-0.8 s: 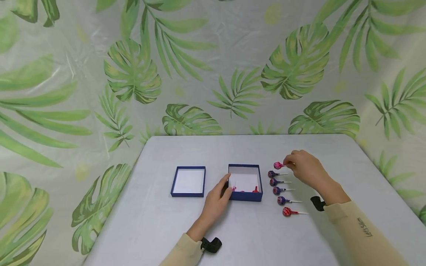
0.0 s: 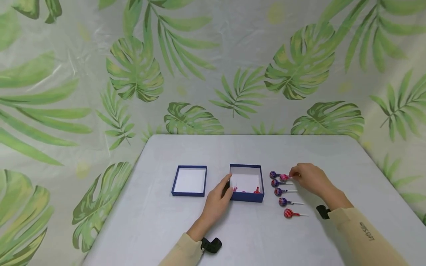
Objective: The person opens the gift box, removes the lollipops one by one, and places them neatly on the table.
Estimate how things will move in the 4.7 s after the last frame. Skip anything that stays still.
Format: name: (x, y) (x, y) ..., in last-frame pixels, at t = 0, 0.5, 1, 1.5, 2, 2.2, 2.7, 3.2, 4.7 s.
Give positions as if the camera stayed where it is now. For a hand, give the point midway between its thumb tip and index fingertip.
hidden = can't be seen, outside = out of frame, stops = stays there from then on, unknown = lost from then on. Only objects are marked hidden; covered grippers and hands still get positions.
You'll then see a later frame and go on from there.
right hand: (293, 177) (293, 179) (295, 174) (287, 171) (273, 171) (265, 171) (248, 178) (241, 182) (242, 187)

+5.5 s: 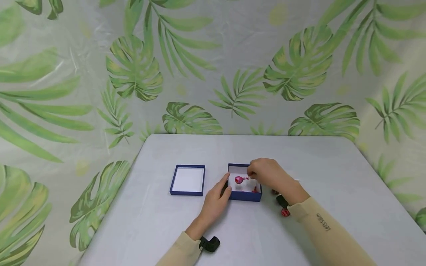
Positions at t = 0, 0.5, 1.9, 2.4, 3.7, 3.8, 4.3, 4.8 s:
pink and red lollipop: (241, 180) (245, 175) (274, 178) (283, 181) (287, 187) stops
right hand: (253, 177) (257, 175) (286, 178) (294, 182) (298, 189) (299, 189) (300, 187) (293, 179)

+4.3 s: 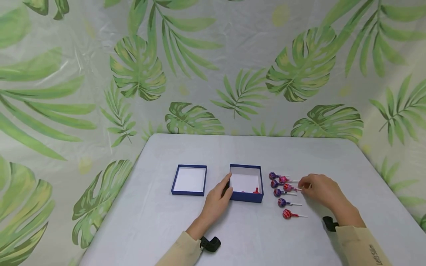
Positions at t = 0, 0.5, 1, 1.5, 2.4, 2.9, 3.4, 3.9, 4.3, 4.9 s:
pink lollipop: (243, 191) (243, 191) (243, 191) (243, 191) (243, 190) (245, 185) (242, 181) (242, 178) (245, 176) (254, 175)
right hand: (302, 189) (295, 181) (282, 177) (262, 179) (250, 189) (252, 188) (250, 186) (249, 179) (253, 178) (262, 175)

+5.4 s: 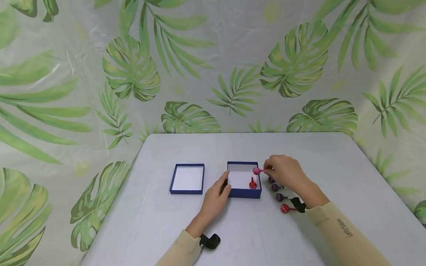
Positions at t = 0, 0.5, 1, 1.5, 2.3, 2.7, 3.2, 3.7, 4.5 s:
pink lollipop: (259, 171) (269, 172) (277, 177) (283, 183) (290, 192) (291, 192) (290, 191) (290, 191) hidden
right hand: (267, 171) (276, 173) (285, 178) (291, 184) (298, 194) (299, 194) (298, 189) (278, 175) (253, 177)

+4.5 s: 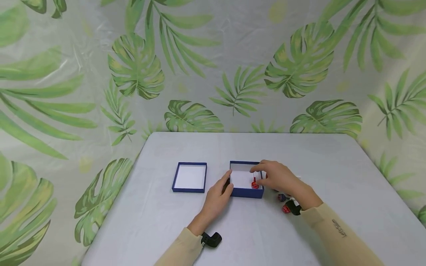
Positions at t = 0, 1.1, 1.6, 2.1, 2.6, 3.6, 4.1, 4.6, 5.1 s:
red lollipop: (255, 184) (252, 184) (252, 184) (247, 177) (251, 175) (264, 176) (274, 179) (285, 184) (295, 190)
right hand: (255, 177) (252, 184) (255, 180) (251, 176) (254, 175) (268, 177) (278, 180) (289, 186) (298, 194)

